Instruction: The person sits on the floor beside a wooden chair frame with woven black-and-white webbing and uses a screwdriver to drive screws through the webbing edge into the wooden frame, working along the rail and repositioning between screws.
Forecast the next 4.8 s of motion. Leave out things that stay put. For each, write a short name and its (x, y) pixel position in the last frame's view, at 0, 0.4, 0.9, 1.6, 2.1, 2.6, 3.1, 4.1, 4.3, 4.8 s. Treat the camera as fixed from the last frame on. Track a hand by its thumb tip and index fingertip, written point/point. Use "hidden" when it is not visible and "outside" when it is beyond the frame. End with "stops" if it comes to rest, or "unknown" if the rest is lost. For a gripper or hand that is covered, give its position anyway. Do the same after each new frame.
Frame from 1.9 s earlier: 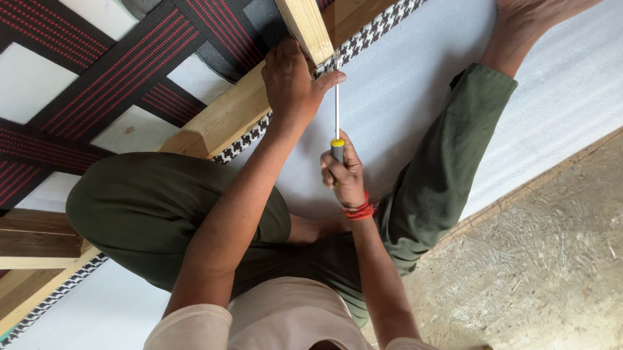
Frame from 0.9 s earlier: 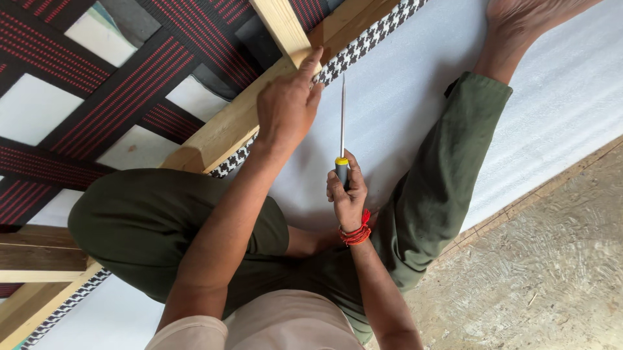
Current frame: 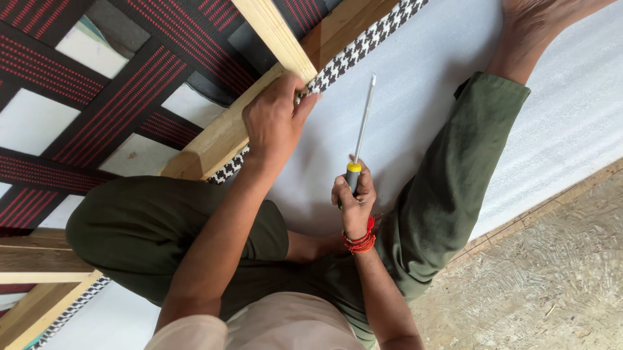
screwdriver with yellow and black handle: (357, 156) (369, 106) (318, 76) (421, 103) (419, 102) (382, 106) (446, 126) (325, 170) (323, 169) (329, 172)
left hand: (317, 95)/(304, 91) (312, 97)/(308, 96) (325, 90)/(319, 82) (327, 122)/(324, 93) (320, 113)/(324, 96) (320, 117)/(322, 106) (315, 108)/(301, 94) (302, 92)/(298, 85) (322, 113)/(281, 69) (332, 127)/(284, 64)
right hand: (339, 179)/(351, 160) (339, 123)/(351, 115) (336, 78)/(335, 70) (390, 105)/(399, 86) (383, 97)/(396, 83) (373, 104)/(389, 95) (400, 115)/(415, 102) (329, 194)/(322, 180) (323, 193)/(323, 180) (331, 194)/(337, 174)

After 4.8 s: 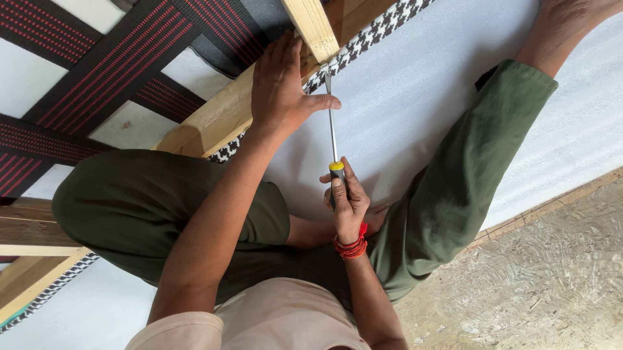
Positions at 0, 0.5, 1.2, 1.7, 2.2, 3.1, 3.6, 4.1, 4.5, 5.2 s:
screwdriver with yellow and black handle: (335, 156) (344, 156) (348, 156) (342, 160) (342, 151) (329, 152) (329, 142) (329, 139) stops
left hand: (343, 108)/(296, 34) (344, 109)/(298, 38) (346, 106)/(300, 36) (346, 109)/(304, 43) (344, 102)/(305, 39) (346, 102)/(306, 41) (329, 66)/(307, 40) stops
right hand: (336, 179)/(343, 158) (345, 183)/(356, 161) (349, 178)/(358, 156) (351, 179)/(339, 165) (343, 171)/(345, 151) (338, 167)/(317, 158) (319, 158)/(329, 141) (315, 150)/(330, 134) (318, 153)/(329, 136) (325, 149)/(333, 132)

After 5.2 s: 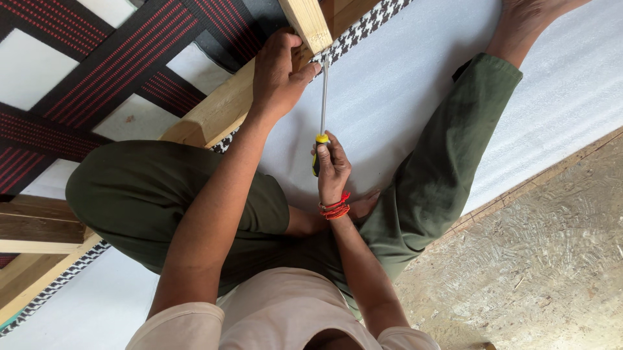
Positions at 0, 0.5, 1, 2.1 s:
screwdriver with yellow and black handle: (322, 129) (324, 136) (321, 136) (337, 155)
left hand: (321, 62)/(304, 39) (320, 62)/(303, 39) (318, 66)/(302, 43) (340, 74)/(336, 54)
right hand: (319, 141)/(325, 126) (334, 143)/(312, 139) (332, 141)/(305, 142) (348, 158)/(319, 163)

